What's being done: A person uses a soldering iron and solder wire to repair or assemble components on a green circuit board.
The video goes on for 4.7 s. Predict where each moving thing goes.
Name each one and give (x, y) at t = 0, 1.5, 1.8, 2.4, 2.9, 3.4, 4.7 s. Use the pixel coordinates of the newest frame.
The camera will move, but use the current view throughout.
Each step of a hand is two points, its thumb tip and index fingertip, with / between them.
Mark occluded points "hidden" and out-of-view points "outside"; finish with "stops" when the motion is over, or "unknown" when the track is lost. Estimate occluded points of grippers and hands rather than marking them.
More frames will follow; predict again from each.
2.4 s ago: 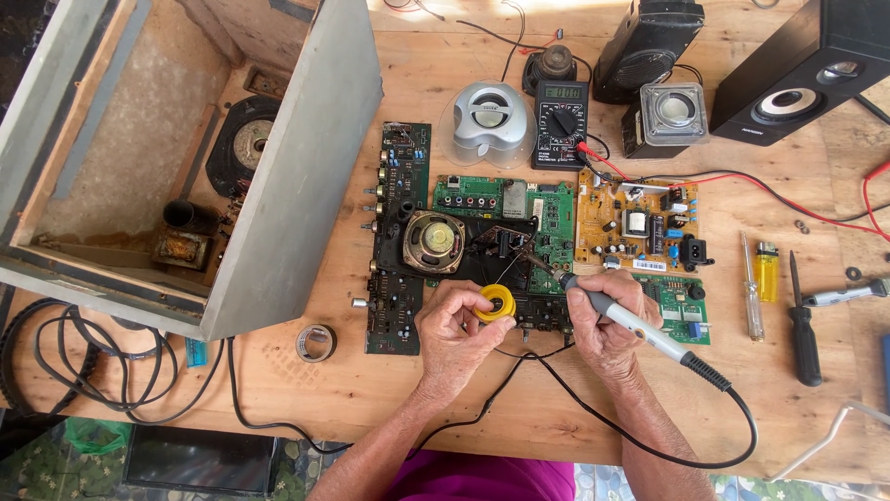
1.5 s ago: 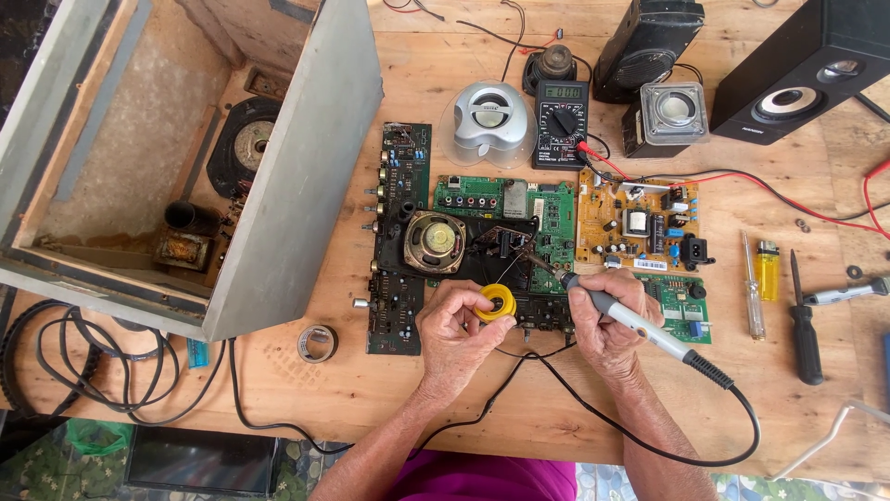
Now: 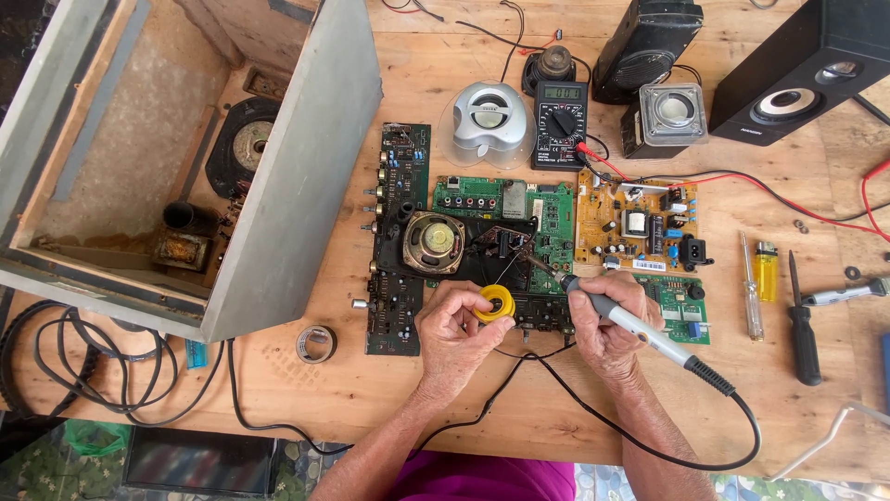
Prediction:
grey and white soldering iron: (627, 319) (625, 318) (629, 321) (627, 321) (624, 323) (601, 332) (644, 333)
left hand: (511, 319)/(489, 308) (512, 318)/(488, 308) (512, 318)/(489, 309) (513, 310)/(492, 303) (519, 311)/(495, 299) (504, 300)/(487, 294) (506, 333)/(489, 322)
right hand: (575, 288)/(585, 287) (573, 288)/(584, 288) (578, 289)/(587, 286) (575, 287)/(589, 282) (570, 289)/(583, 284) (553, 299)/(568, 291) (593, 299)/(606, 294)

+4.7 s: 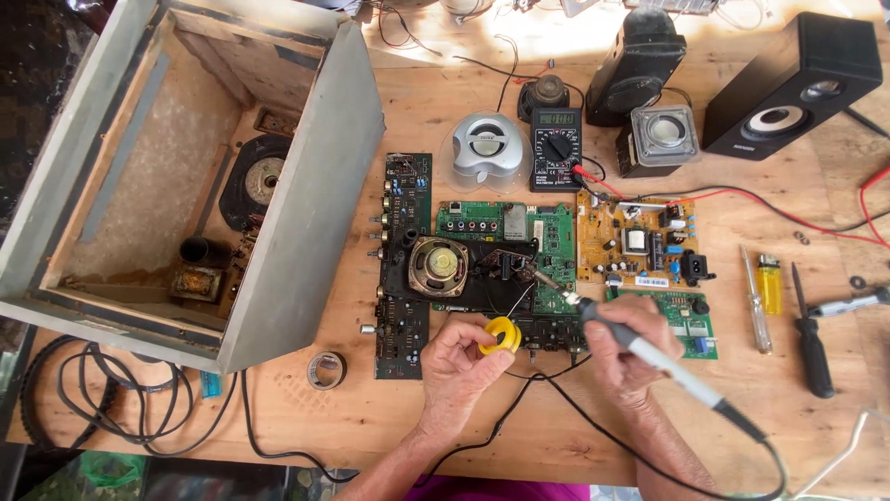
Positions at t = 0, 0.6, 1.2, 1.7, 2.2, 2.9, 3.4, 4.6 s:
grey and white soldering iron: (645, 351) (537, 250) (509, 271) (524, 267) (535, 227) (517, 255) (520, 258) (642, 221)
yellow solder wire spool: (499, 335) (427, 238) (407, 231) (395, 213) (419, 197) (436, 218) (445, 227) (444, 245)
black plastic panel with speaker driver: (471, 273) (471, 273) (468, 268) (471, 257) (474, 217) (472, 226) (473, 225) (463, 220)
left hand: (511, 355)/(494, 344) (440, 254)/(425, 244) (423, 244)/(407, 234) (409, 227)/(393, 215) (440, 215)/(421, 204) (448, 238)/(435, 224) (451, 247)/(441, 233) (440, 268)/(436, 258)
right hand: (595, 318)/(607, 313) (522, 257)/(514, 232) (499, 272)/(494, 245) (494, 251)/(501, 228) (514, 207)/(516, 191) (506, 230)/(507, 214) (503, 237)/(505, 214) (584, 218)/(579, 204)

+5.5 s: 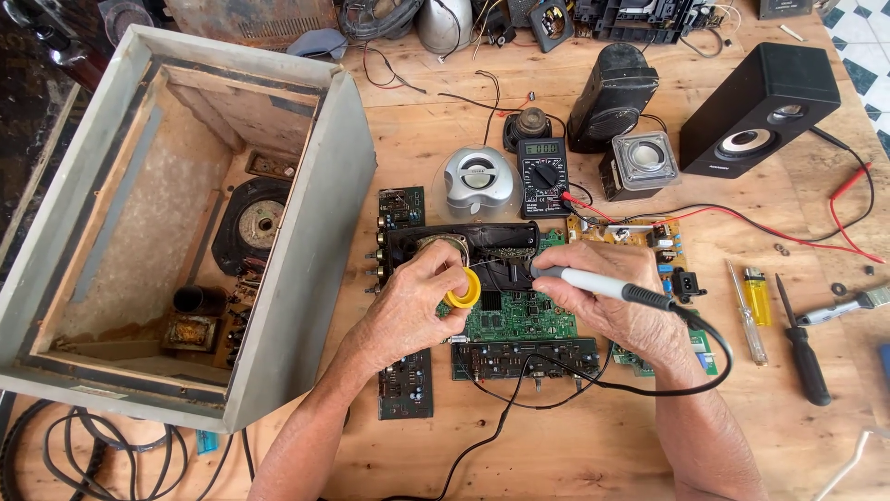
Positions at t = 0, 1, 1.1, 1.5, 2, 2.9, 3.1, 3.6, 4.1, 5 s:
grey and white soldering iron: (587, 281) (580, 286) (586, 286) (639, 240) (526, 215) (539, 257) (540, 278) (546, 280) (552, 291) (545, 300)
yellow solder wire spool: (462, 288) (461, 290) (460, 291) (433, 269) (416, 239) (430, 272) (429, 287) (433, 306) (438, 330) (438, 318)
black plastic panel with speaker driver: (466, 257) (466, 257) (466, 257) (466, 257) (472, 260) (470, 247) (472, 258) (470, 270) (461, 276) (467, 277)
left hand: (460, 309)/(453, 299) (459, 313)/(453, 300) (459, 313)/(452, 303) (441, 285)/(431, 283) (429, 246)/(416, 240) (446, 291)/(427, 279) (443, 304)/(425, 293) (446, 323)/(431, 313) (452, 351)/(435, 340) (454, 339)/(435, 329)
right hand: (538, 274)/(536, 261) (535, 279)/(530, 265) (539, 280)/(534, 267) (602, 217)/(601, 235) (522, 235)/(523, 228) (526, 252)/(525, 239) (521, 260)/(522, 252) (524, 280)/(527, 253) (524, 296)/(524, 272) (527, 277)/(519, 271)

